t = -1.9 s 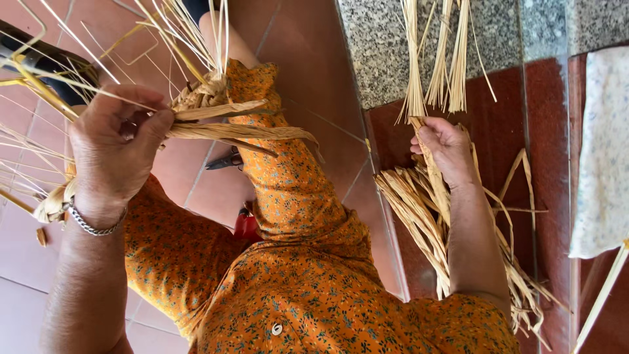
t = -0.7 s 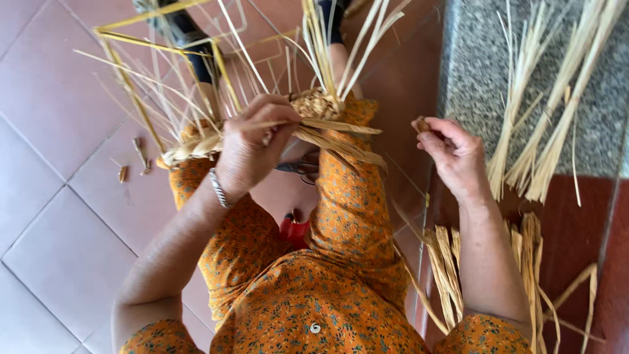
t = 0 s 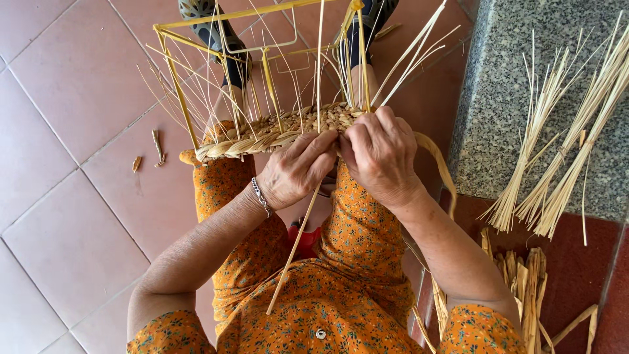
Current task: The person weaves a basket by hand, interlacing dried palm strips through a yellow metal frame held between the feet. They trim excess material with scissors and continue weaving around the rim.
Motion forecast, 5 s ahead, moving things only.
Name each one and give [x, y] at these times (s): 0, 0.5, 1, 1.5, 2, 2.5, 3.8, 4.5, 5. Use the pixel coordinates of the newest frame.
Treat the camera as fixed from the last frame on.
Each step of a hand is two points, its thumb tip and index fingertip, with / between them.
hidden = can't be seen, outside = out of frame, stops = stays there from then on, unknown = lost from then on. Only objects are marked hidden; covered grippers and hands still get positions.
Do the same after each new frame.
yellow-framed woven basket: [275, 103] [278, 103] [280, 98] [278, 94] [279, 91] [277, 92] [273, 92] [270, 88] [263, 87]
dried palm strip: [423, 141] [446, 163] [416, 137] [413, 161] [410, 182] [414, 166] [393, 171] [384, 160] [385, 163]
left hand: [325, 158]/[328, 150] [344, 121]/[345, 94] [351, 125]/[354, 125] [350, 143]/[366, 120] [349, 105]/[337, 78] [367, 109]/[359, 115] [370, 92]/[359, 85] [374, 119]/[373, 109] [376, 96]/[371, 98]
right hand: [344, 131]/[356, 138] [369, 160]/[388, 144] [375, 174]/[380, 157] [408, 118]/[399, 118] [375, 114]/[374, 94] [371, 91]/[360, 86] [422, 77]/[406, 94] [421, 114]/[411, 110] [413, 146]/[411, 134]

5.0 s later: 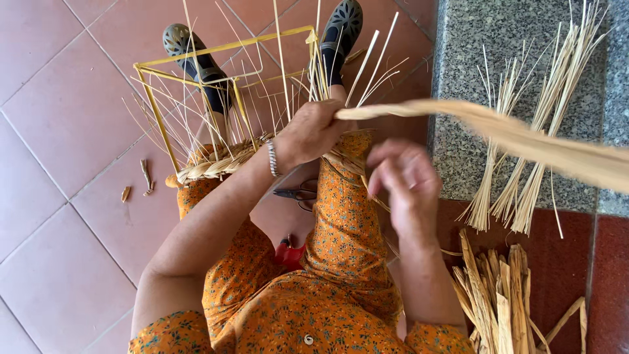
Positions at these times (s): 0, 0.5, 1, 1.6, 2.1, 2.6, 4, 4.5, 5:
dried palm strip: [366, 182] [392, 162] [389, 109] [377, 80] [343, 75] [345, 72] [231, 187] [195, 192] [167, 161]
left hand: [351, 123]/[347, 124] [328, 128]/[335, 131] [315, 136]/[329, 134] [340, 164]/[344, 155] [321, 164]/[336, 139] [336, 105]/[324, 88] [210, 203]/[210, 196] [218, 202]/[217, 175] [261, 247]/[245, 232]
right hand: [386, 166]/[384, 155] [344, 168]/[349, 143] [345, 135]/[346, 128] [346, 126]/[343, 119] [343, 120]/[335, 124] [339, 122]/[340, 104] [327, 130]/[323, 122] [335, 144]/[328, 129] [327, 124]/[326, 117]

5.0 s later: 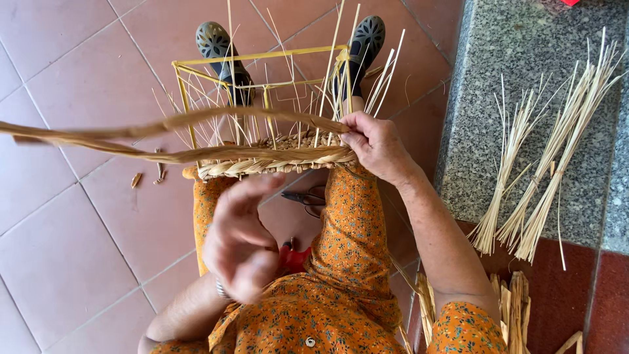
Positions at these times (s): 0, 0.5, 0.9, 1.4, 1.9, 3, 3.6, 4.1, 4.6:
yellow-framed woven basket: [270, 125] [272, 120] [270, 123] [277, 125] [276, 124] [253, 99] [259, 89] [263, 81] [265, 81]
dark metal scissors: [309, 200] [309, 200] [309, 200] [309, 200] [309, 200] [311, 210] [314, 199] [307, 199] [375, 178]
left hand: [280, 245]/[265, 230] [339, 122]/[330, 122] [331, 175]/[333, 165] [294, 177]/[299, 169] [269, 157]/[261, 156] [218, 119]/[212, 124] [229, 103]/[222, 109] [238, 93]/[228, 96] [243, 100]/[236, 89]
right hand: [342, 135]/[342, 128] [352, 132]/[349, 122] [338, 140]/[336, 135] [337, 134]/[349, 145] [332, 128]/[342, 125] [312, 222]/[317, 212] [318, 219]/[321, 203] [312, 215]/[316, 191] [401, 199]/[373, 170]

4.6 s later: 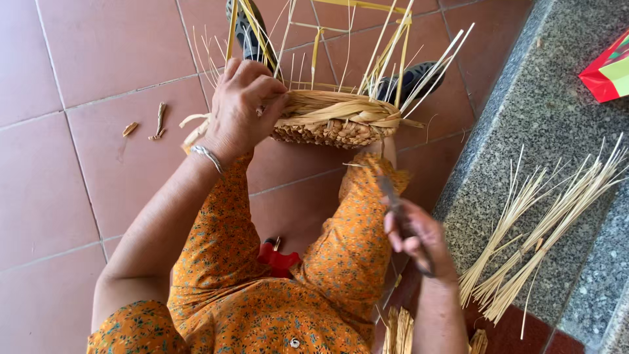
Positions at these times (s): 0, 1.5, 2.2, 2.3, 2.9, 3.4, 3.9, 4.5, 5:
yellow-framed woven basket: [314, 84] [300, 84] [301, 84] [300, 86] [300, 88] [298, 92] [296, 90] [296, 91] [302, 95]
dark metal scissors: [403, 221] [384, 175] [392, 173] [390, 173] [373, 169] [405, 207] [388, 188] [393, 190] [390, 211]
left hand: [283, 93]/[280, 81] [348, 164]/[347, 172] [350, 142]/[337, 137] [345, 143]/[336, 138] [334, 148]/[327, 149] [343, 187]/[345, 174] [333, 150]/[348, 132] [340, 150]/[350, 133] [254, 117]/[253, 99]
right hand: [409, 241]/[384, 200] [405, 174]/[360, 177] [433, 169]/[365, 176] [429, 171]/[362, 176] [386, 164]/[348, 175] [400, 209]/[378, 185] [374, 183]/[368, 169] [388, 176]/[371, 174] [382, 215]/[392, 209]

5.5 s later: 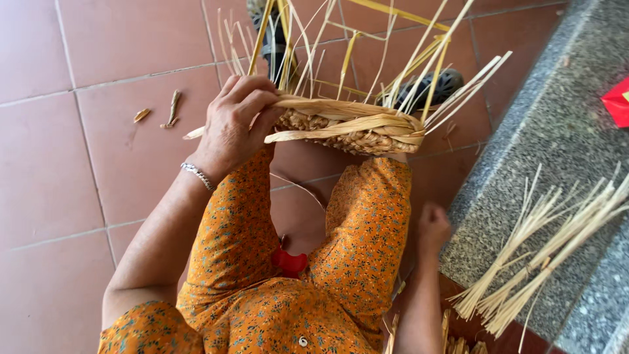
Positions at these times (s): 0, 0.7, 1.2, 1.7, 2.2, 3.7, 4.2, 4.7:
yellow-framed woven basket: [339, 88] [338, 141] [339, 131] [337, 129] [335, 127] [328, 167] [339, 131] [339, 131]
dried palm strip: hidden hidden hidden hidden hidden hidden outside [364, 341]
left hand: [282, 109]/[276, 101] [270, 209]/[263, 204] [311, 198]/[321, 180] [315, 197]/[333, 184] [384, 140]/[375, 135] [181, 167]/[178, 168] unknown
right hand: [426, 201]/[425, 199] [392, 163]/[410, 158] [379, 156]/[381, 153] [376, 172]/[382, 165] [389, 166]/[391, 159] [397, 225]/[407, 220] outside [356, 300]/[363, 288]

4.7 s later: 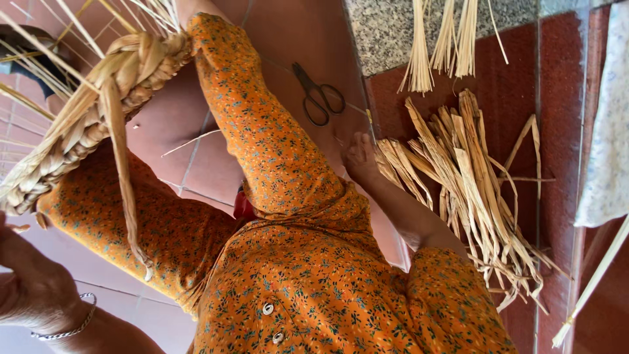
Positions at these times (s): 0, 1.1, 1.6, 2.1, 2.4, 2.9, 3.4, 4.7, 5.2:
yellow-framed woven basket: [79, 98] [79, 98] [79, 98] [79, 98] [87, 10] [99, 13] [90, 14] [97, 19] [105, 14]
dried palm strip: [378, 167] [122, 176] [38, 264] [20, 224] [5, 188] [8, 159] [36, 168] [47, 150] [74, 118]
left hand: [3, 240]/[15, 225] [6, 187]/[45, 170] outside unknown
right hand: [342, 147]/[340, 133] [177, 183]/[198, 191] [233, 191]/[242, 189] outside outside [144, 18]/[138, 10] [107, 5]/outside [106, 38]/[97, 37] [96, 28]/outside

